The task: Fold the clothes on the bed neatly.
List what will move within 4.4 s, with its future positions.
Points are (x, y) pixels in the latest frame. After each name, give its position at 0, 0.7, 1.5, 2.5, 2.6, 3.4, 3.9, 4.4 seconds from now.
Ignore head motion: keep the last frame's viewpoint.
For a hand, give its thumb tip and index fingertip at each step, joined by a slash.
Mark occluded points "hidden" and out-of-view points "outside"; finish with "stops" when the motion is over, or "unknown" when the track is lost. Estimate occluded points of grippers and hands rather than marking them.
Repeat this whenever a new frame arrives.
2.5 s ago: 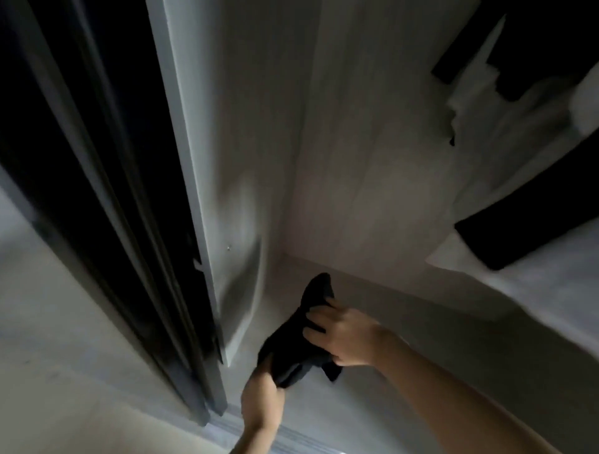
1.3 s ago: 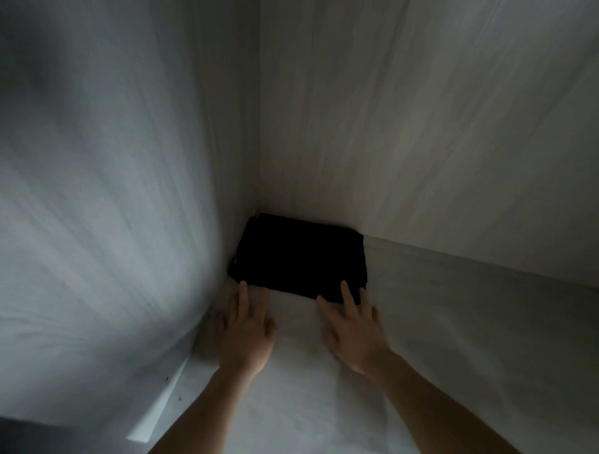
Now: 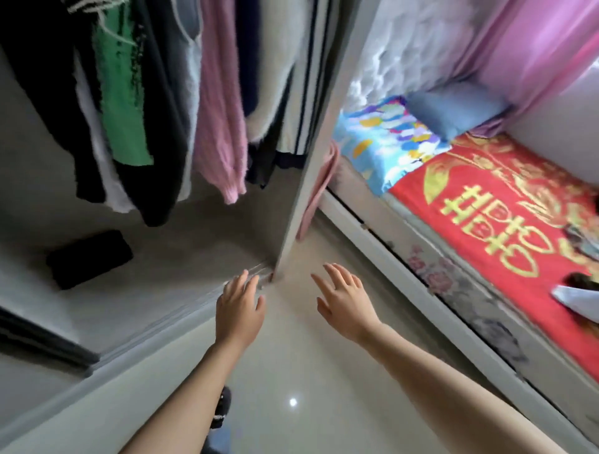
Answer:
left hand: (261, 292)/(255, 277) outside unknown
right hand: (323, 317)/(319, 284) outside unknown

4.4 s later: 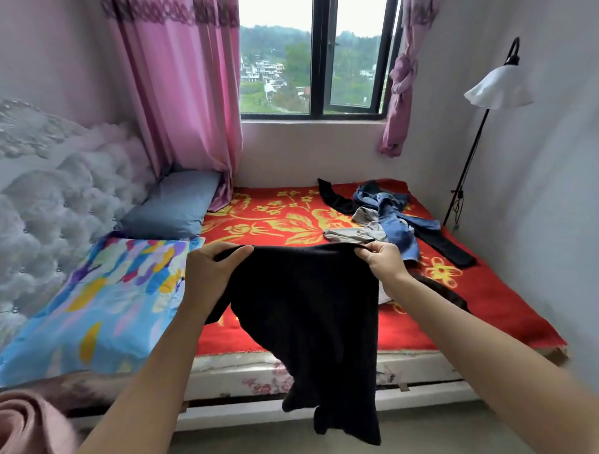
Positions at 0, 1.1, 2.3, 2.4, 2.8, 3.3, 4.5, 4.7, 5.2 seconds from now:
black short-sleeved T-shirt: (316, 318) (255, 252) (222, 209) (217, 207) (211, 213) (191, 200) (229, 231) (236, 231) (239, 222)
left hand: (251, 245)/(252, 248) (223, 187)/(219, 191) (229, 165)/(230, 163) (229, 159)/(228, 156) (196, 136)/(199, 132) (144, 133)/(145, 127) (182, 140)/(187, 139) (179, 168)/(181, 165) (153, 150)/(156, 146)
right hand: (353, 250)/(354, 256) (247, 246)/(257, 240) (243, 182)/(246, 180) (235, 189)/(250, 187) (236, 220)/(233, 216) (271, 137)/(267, 145) (288, 202)/(283, 207) (305, 181)/(298, 187) (311, 144)/(314, 152)

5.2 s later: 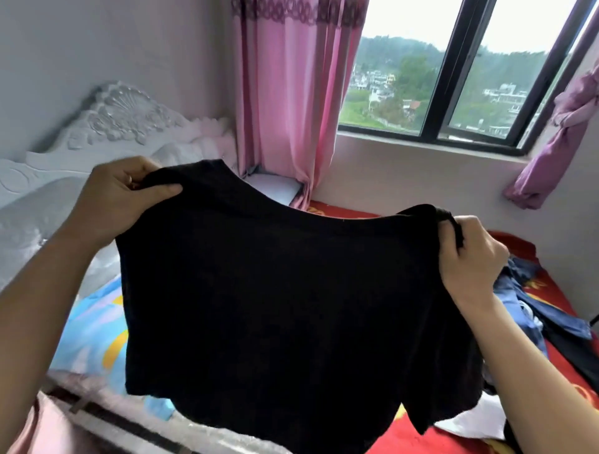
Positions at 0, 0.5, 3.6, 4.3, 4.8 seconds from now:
black short-sleeved T-shirt: (285, 323) (298, 290) (307, 334) stops
left hand: (183, 185)/(179, 186) (254, 193)/(254, 193) (238, 389)/(227, 407) (272, 393)/(254, 381) (334, 431)/(343, 413)
right hand: (449, 216)/(447, 228) (379, 198)/(393, 210) (384, 424)/(395, 446) (403, 414)/(415, 439) (424, 394)/(434, 404)

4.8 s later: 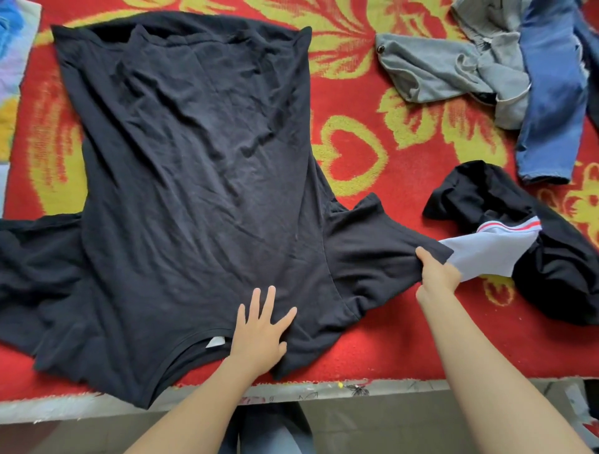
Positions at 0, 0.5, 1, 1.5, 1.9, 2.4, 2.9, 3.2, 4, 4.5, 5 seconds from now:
black short-sleeved T-shirt: (201, 211) (192, 211) (192, 203) (192, 203) (174, 196) (230, 195) (217, 195) (212, 196) (210, 207) (203, 232) (184, 198)
left hand: (285, 335)/(294, 300) (243, 260)/(248, 265) (189, 297)/(184, 281) outside outside (154, 326)/(152, 290) (107, 333)/(100, 331) (85, 341)/(72, 344) (87, 371)/(88, 372) (59, 434)/(58, 421) outside
right hand: (416, 249)/(426, 253) (285, 307)/(290, 283) (306, 325)/(318, 319) (187, 331)/(186, 301) (106, 309)/(107, 283) (205, 235)/(197, 259) (184, 263)/(226, 262) (226, 287)/(226, 280) (306, 326)/(342, 323) (349, 369)/(352, 375) (349, 221)/(344, 217)

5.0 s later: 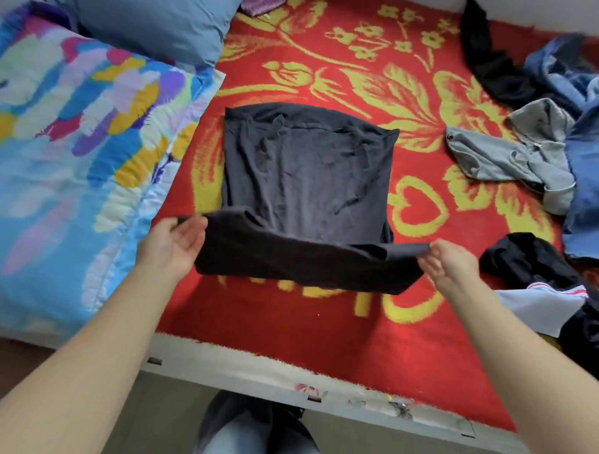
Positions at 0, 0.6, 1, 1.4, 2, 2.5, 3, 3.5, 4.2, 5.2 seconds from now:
black short-sleeved T-shirt: (307, 206) (307, 204) (307, 204) (305, 196) (304, 183) (301, 186) (302, 220) (296, 226) (294, 202) (252, 172)
left hand: (178, 220)/(187, 218) (221, 259)/(211, 259) (210, 268)/(209, 264) (206, 232)/(197, 226) (223, 219)/(204, 223) (222, 205)/(213, 211) (204, 244)/(201, 233) (188, 237)/(181, 231) (284, 217)/(278, 184) (208, 218)/(192, 195)
right hand: (431, 244)/(428, 240) (374, 277)/(393, 290) (388, 289)/(396, 287) (413, 242)/(417, 239) (384, 243)/(403, 244) (377, 224)/(382, 229) (398, 260)/(405, 258) (407, 256)/(414, 247) (381, 203)/(409, 218) (256, 140)/(259, 108)

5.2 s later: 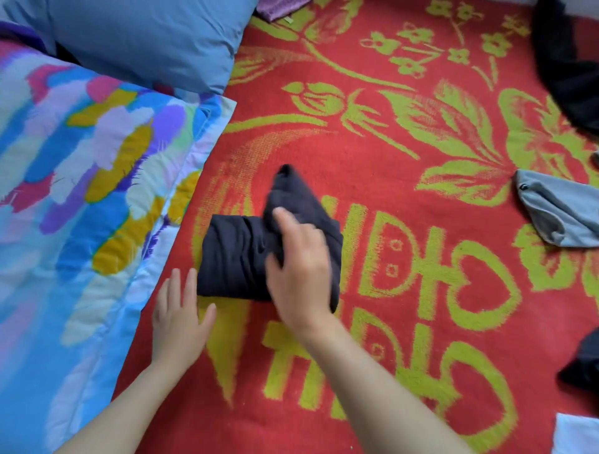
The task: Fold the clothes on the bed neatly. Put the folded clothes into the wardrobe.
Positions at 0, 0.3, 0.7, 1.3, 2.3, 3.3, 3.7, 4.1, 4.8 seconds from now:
black short-sleeved T-shirt: (267, 251) (262, 267) (262, 267) (262, 267) (253, 258) (256, 305) (150, 426) hidden hidden
left hand: (210, 310)/(190, 278) (189, 305)/(161, 276) (244, 320)/(261, 271) (232, 306)/(250, 264) (233, 291)/(258, 262) (216, 376)/(239, 316) outside unknown
right hand: (274, 248)/(279, 204) (274, 308)/(278, 274) (331, 328)/(288, 278) (320, 293)/(290, 276) (273, 222)/(285, 209) (314, 319)/(290, 318) outside unknown

